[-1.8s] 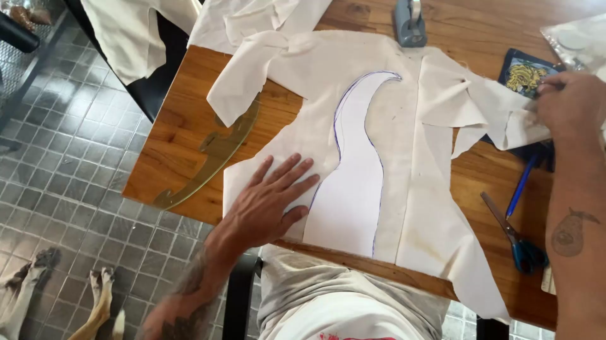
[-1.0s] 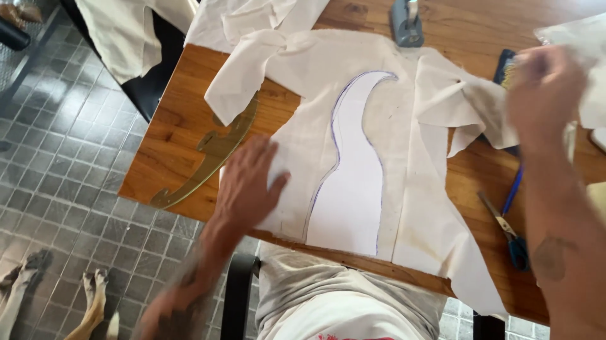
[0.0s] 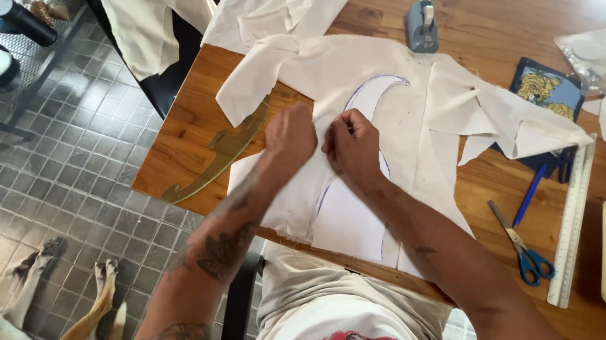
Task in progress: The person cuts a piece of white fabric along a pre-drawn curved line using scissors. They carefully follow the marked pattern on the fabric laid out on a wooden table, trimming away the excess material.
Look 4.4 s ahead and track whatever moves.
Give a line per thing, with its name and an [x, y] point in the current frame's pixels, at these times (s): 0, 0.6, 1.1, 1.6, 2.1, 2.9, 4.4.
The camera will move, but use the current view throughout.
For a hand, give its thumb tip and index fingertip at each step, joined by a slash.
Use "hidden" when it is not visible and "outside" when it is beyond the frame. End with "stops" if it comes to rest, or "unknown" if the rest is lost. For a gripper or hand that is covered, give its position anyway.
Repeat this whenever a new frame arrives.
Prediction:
white fabric garment with traced curve: [373, 156] [376, 154] [375, 153] [374, 154] [374, 154] [364, 153] [365, 144]
left hand: [308, 129]/[307, 128] [305, 140]/[301, 136] [302, 137]/[299, 135] [305, 136]/[304, 133] [301, 142]/[299, 121] [305, 114]/[302, 107] [337, 78]/[329, 51]
right hand: [335, 122]/[329, 132] [323, 133]/[317, 135] [315, 136]/[310, 137] [313, 137]/[312, 136] [315, 137]/[312, 137] [318, 140]/[314, 128] [356, 50]/[354, 55]

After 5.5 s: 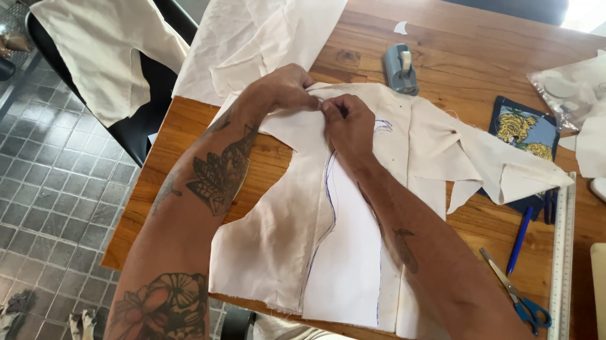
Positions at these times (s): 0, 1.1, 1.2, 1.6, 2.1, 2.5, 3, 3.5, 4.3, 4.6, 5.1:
left hand: [320, 108]/[317, 102] [316, 108]/[319, 101] [316, 110]/[329, 92] [295, 120]/[281, 129] [285, 177]/[281, 180] [300, 160]/[287, 153] [296, 165]/[292, 154] [298, 160]/[284, 146] [305, 162]/[291, 145] [301, 161]/[293, 144] [297, 160]/[289, 141]
right hand: [330, 103]/[327, 105] [330, 103]/[326, 105] [331, 108]/[325, 108] [472, 135]/[482, 118] [541, 151]/[546, 140] [526, 154]/[535, 153] [536, 125]/[523, 121] [310, 144]/[309, 140] [306, 148]/[306, 152] [307, 149]/[306, 150] [310, 144]/[312, 148]

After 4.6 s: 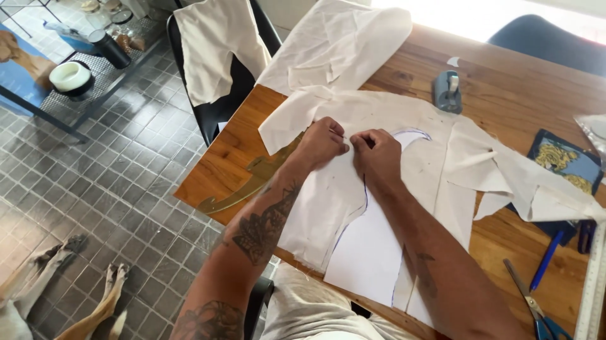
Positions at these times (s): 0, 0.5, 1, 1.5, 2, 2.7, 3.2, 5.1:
curved white paper template: [377, 219] [377, 219] [378, 215] [461, 145] [591, 130] [569, 127] stops
blue-handled scissors: [536, 312] [536, 312] [536, 312] [536, 312] [536, 312] [536, 312] [537, 315] [501, 314]
left hand: [347, 151]/[344, 136] [343, 151]/[340, 136] [365, 279]/[352, 225] [371, 288]/[353, 229] [375, 279]/[368, 234] [351, 149]/[340, 126] [419, 230]/[451, 188] [330, 251]/[304, 220]
right hand: [355, 138]/[354, 140] [358, 138]/[359, 143] [397, 150]/[414, 133] [580, 99]/[561, 99] outside [568, 214]/[597, 201] outside/[553, 339] [484, 292]/[474, 290]

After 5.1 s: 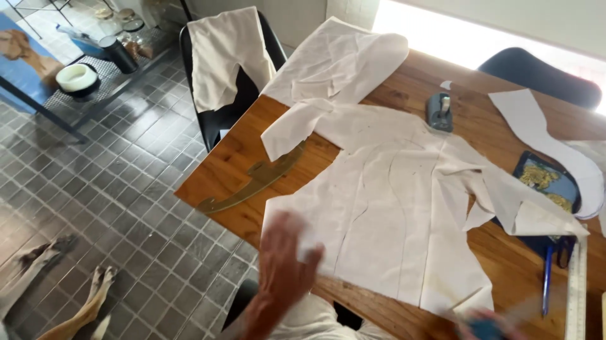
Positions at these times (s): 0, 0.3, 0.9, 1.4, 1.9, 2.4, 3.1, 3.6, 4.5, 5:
blue-handled scissors: [488, 326] [431, 286] [468, 315] [498, 339] outside outside [324, 319] [321, 307] [315, 314] [307, 308]
left hand: [325, 253]/[301, 222] [299, 223]/[268, 198] [236, 198]/[238, 197] [279, 227]/[262, 224] [319, 279]/[320, 267] [315, 266]/[319, 271] [322, 273]/[325, 273] [316, 272]/[323, 274] [309, 278]/[318, 275] [303, 275]/[310, 272]
right hand: [471, 304]/[462, 302] [423, 305]/[431, 274] unknown

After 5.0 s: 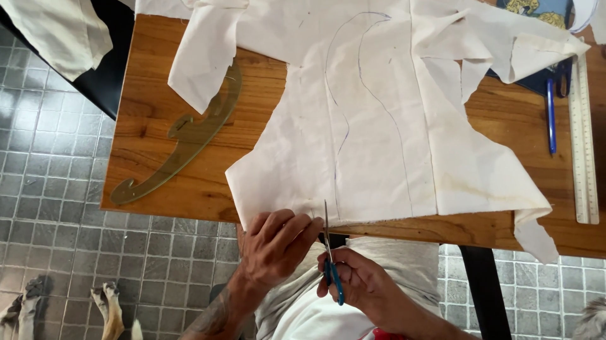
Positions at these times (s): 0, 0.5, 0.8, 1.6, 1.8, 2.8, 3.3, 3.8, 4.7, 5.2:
blue-handled scissors: [329, 253] [328, 251] [328, 252] [326, 249] [327, 249] [322, 236] [319, 234] [318, 228] [315, 217] [315, 208]
left hand: [311, 226]/[319, 220] [309, 232]/[317, 221] [309, 227]/[316, 222] [310, 231]/[317, 225] [310, 228]/[317, 225] [308, 237]/[316, 230] [303, 234]/[312, 231] [296, 235]/[309, 233] [299, 231]/[309, 229] [301, 230]/[307, 229]
right hand: [330, 287]/[319, 267] [331, 284]/[317, 265] [329, 284]/[318, 270] [327, 280]/[316, 261] [325, 280]/[316, 261] [321, 266]/[309, 254] [313, 262]/[306, 251] [313, 255]/[306, 250] [307, 239]/[295, 234] [308, 230]/[293, 223]

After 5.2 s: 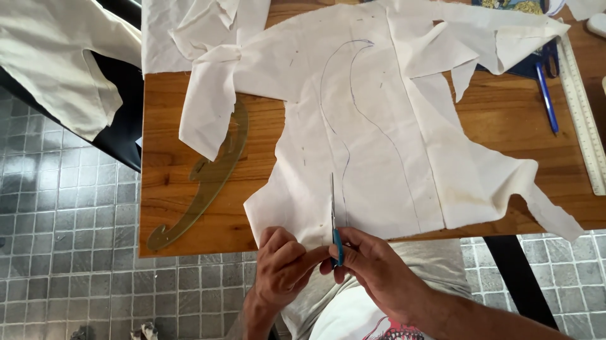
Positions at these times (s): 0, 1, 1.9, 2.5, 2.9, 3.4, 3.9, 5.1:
blue-handled scissors: [334, 227] [336, 212] [344, 205] [344, 194] [343, 202] [344, 204] [340, 206] [349, 183]
left hand: [324, 250]/[331, 248] [327, 253]/[327, 251] [337, 260]/[333, 257] [339, 264]/[336, 259] [326, 153]/[281, 153] [317, 159]/[286, 157] [341, 172]/[328, 164] [337, 175]/[320, 164]
right hand: [331, 249]/[316, 244] [333, 233]/[319, 233] [343, 229]/[336, 230] [342, 214]/[340, 226] [341, 225]/[327, 218] [346, 225]/[328, 216] [339, 227]/[324, 224] [353, 200]/[338, 207]

